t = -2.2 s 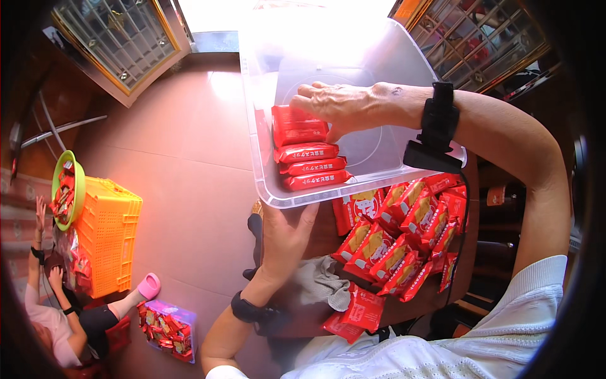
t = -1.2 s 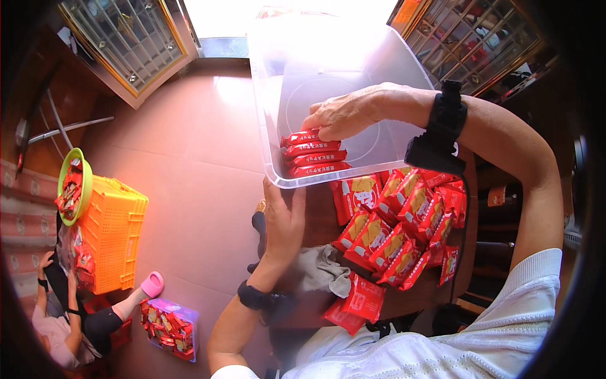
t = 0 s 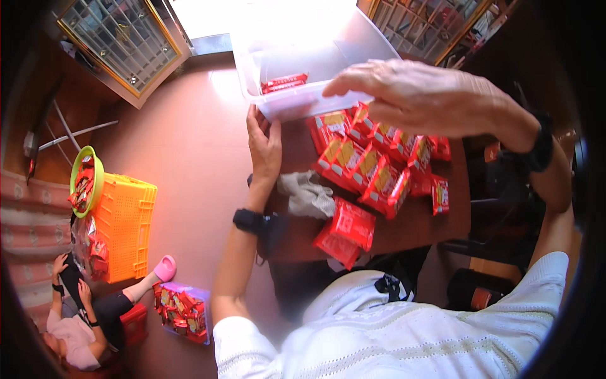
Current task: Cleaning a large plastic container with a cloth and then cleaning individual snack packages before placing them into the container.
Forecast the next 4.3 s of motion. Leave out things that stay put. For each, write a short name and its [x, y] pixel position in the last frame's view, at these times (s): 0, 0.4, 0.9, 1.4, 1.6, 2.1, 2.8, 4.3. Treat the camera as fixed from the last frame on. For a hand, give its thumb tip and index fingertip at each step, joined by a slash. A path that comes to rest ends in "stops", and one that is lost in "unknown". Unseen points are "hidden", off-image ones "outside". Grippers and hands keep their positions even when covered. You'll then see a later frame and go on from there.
clear plastic container: [312, 62] [315, 78] stops
grey cloth: [306, 195] [306, 195] [299, 178] [391, 228] [384, 229] [323, 233] [294, 243] [334, 230]
red snack packet: [353, 224] [353, 224] [353, 224] [332, 210] [334, 212] [330, 208] [294, 215] [315, 227]
left hand: [275, 120]/[255, 103] [250, 162]/[231, 140] [364, 257]/[359, 229] [329, 236]/[328, 206] [331, 236]/[324, 201] [336, 246]/[307, 222] [321, 258]/[258, 239] [322, 244]/[286, 212]
right hand: [364, 109]/[331, 96] [328, 213]/[305, 191] [315, 190]/[305, 171] [395, 238]/[396, 219] [388, 239]/[389, 220] [334, 259]/[324, 250] [320, 272]/[307, 262] [340, 255]/[331, 223]

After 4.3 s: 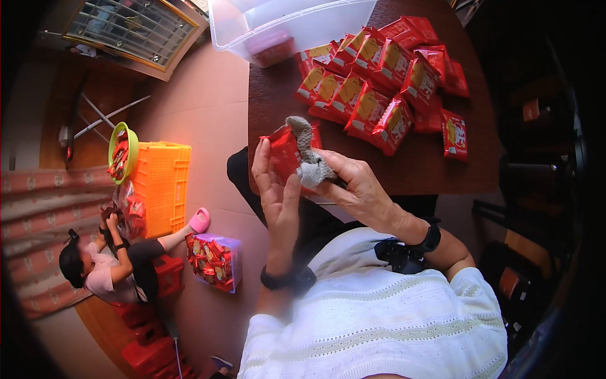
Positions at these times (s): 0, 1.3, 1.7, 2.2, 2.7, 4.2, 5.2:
grey cloth: [309, 159] [295, 143] [275, 160] [297, 158] [337, 162] [344, 176] [354, 171]
red snack packet: [285, 154] [258, 161] [246, 147] [245, 152] [236, 139] [260, 41] [260, 23]
left hand: [295, 174]/[262, 142] [226, 174]/[248, 140] [221, 169]/[269, 125] [209, 172]/[244, 123] [192, 149]/[228, 110] [245, 42]/[258, 42] [443, 336]/[506, 301]
right hand: [313, 186]/[304, 151] [312, 164]/[296, 125] [297, 209]/[266, 186] [314, 195]/[289, 178] [340, 175]/[334, 144] [360, 195]/[349, 171] [371, 177]/[356, 158]

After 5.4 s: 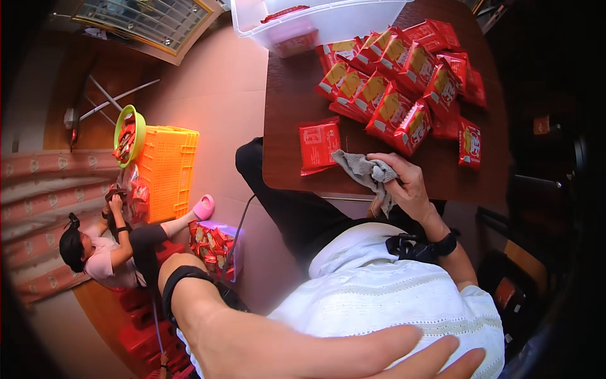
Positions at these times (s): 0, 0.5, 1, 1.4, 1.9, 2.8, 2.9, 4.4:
grey cloth: [367, 171] [356, 166] [303, 134] [309, 129] [266, 151] [275, 162] [278, 159] [273, 174]
red snack packet: [319, 146] [319, 146] [319, 146] [311, 161] [292, 131] [290, 192] [291, 190] [215, 187]
left hand: outside [303, 185]/[286, 150] [312, 183]/[291, 158] [303, 172]/[288, 154] [250, 172]/[267, 144] [302, 185]/[285, 158] [303, 187]/[285, 162] [207, 227]/[218, 180]
right hand: [382, 176]/[372, 157] [360, 183]/[354, 151] [322, 156]/[303, 134] [323, 142]/[309, 122] [295, 184]/[274, 158] [291, 178]/[278, 160] [291, 167]/[280, 148] [281, 152]/[255, 150]

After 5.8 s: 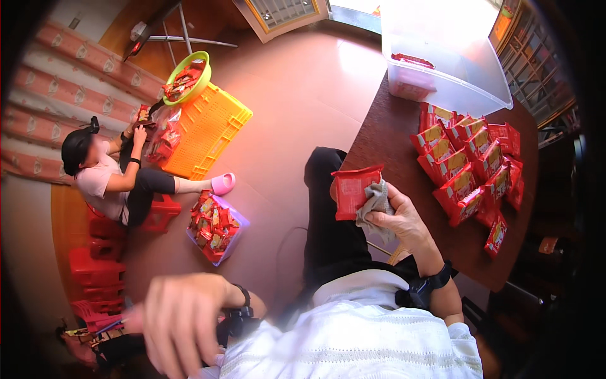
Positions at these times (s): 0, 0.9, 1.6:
grey cloth: [377, 207] [395, 204] [390, 205]
red snack packet: [354, 191] [376, 183] [365, 194]
left hand: [127, 322]/[158, 361] [346, 307]/[375, 268] [362, 197]/[355, 171]
right hand: [369, 215]/[367, 187] [390, 206]/[387, 185] [382, 222]/[376, 193]

